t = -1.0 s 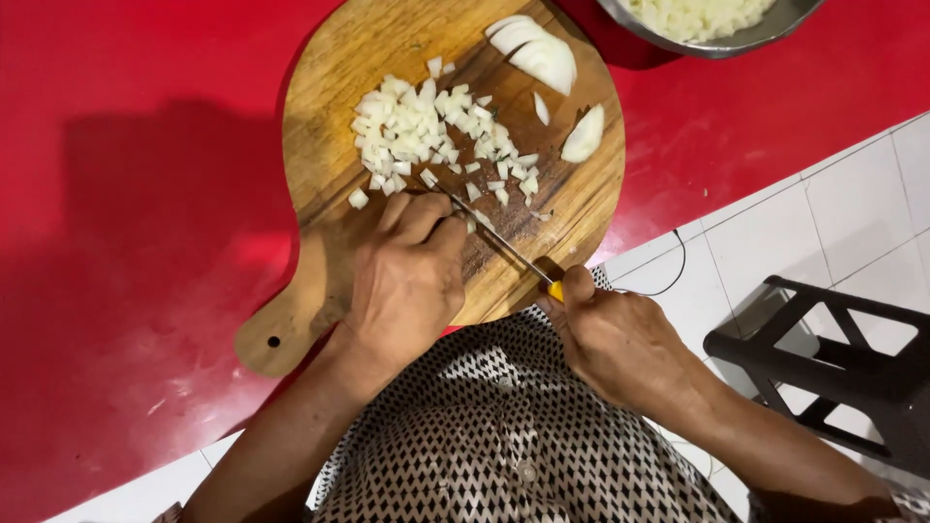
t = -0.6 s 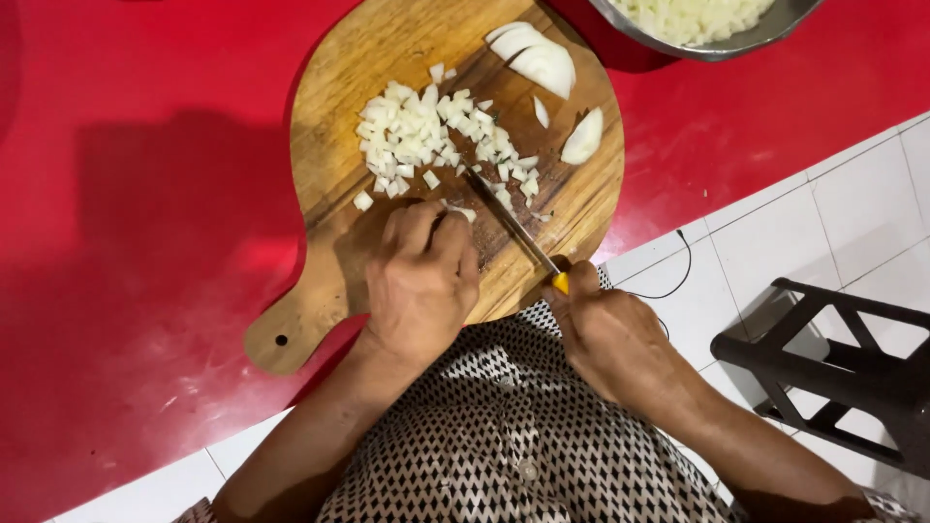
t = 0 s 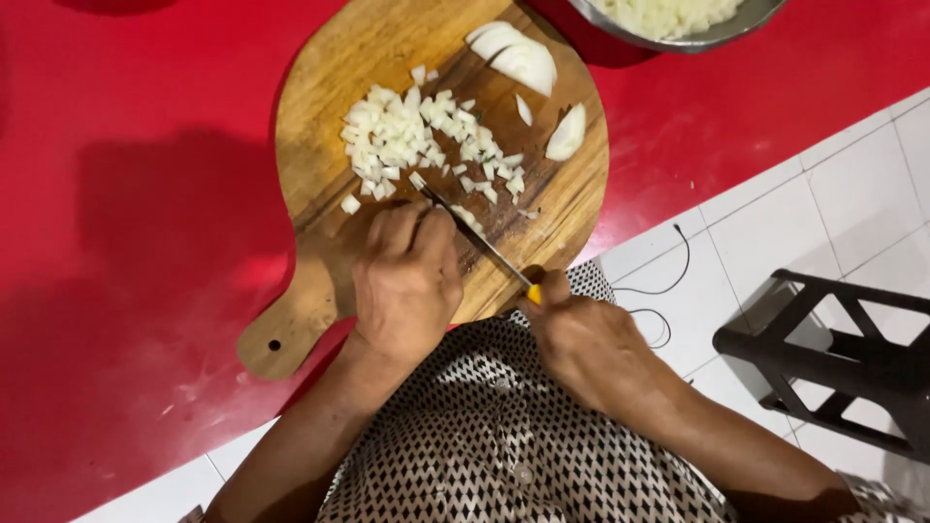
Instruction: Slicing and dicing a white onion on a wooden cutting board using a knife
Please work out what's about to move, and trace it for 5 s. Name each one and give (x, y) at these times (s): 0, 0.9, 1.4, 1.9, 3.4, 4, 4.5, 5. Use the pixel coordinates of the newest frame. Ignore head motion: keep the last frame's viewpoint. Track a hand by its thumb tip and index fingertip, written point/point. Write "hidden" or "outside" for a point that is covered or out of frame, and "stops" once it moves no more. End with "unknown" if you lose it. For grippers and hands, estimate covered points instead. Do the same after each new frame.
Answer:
yellow-handled knife: (494, 254) (483, 247) (490, 259) (502, 255) (526, 243) stops
left hand: (440, 226)/(444, 224) (436, 235)/(441, 233) (434, 237)/(437, 231) (437, 260)/(442, 233) outside (3, 194)/(8, 183) (133, 156)/(150, 169) outside/(4, 207)
right hand: (532, 302)/(547, 293) (539, 299)/(551, 286) (520, 315)/(530, 307) (541, 317)/(530, 300) (544, 298)/(556, 297) stops

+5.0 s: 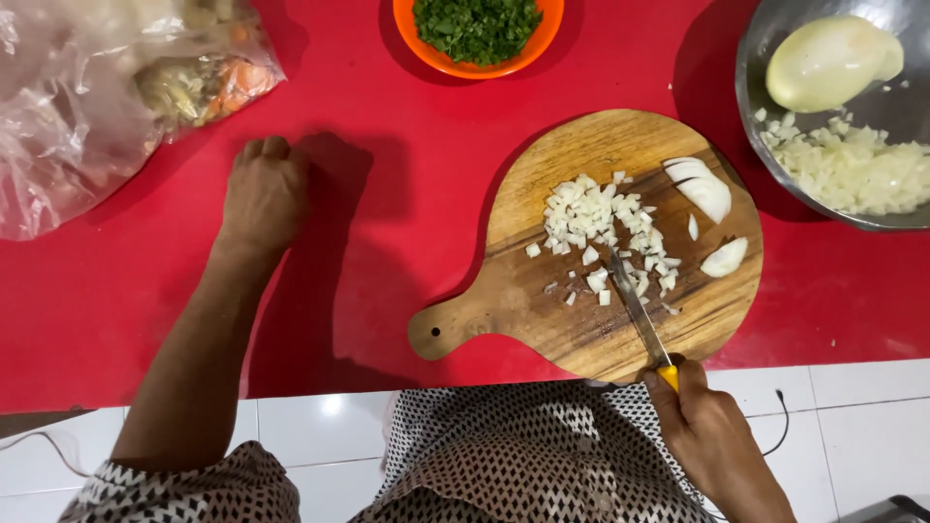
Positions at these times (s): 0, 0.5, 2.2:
clear plastic bag of vegetable scraps: (105, 94) (105, 94) (222, 94)
left hand: (285, 181)/(291, 172) (406, 190)/(399, 184) (512, 53)/(504, 23)
right hand: (650, 380)/(662, 388) (650, 381)/(658, 388) (680, 383)/(682, 372)

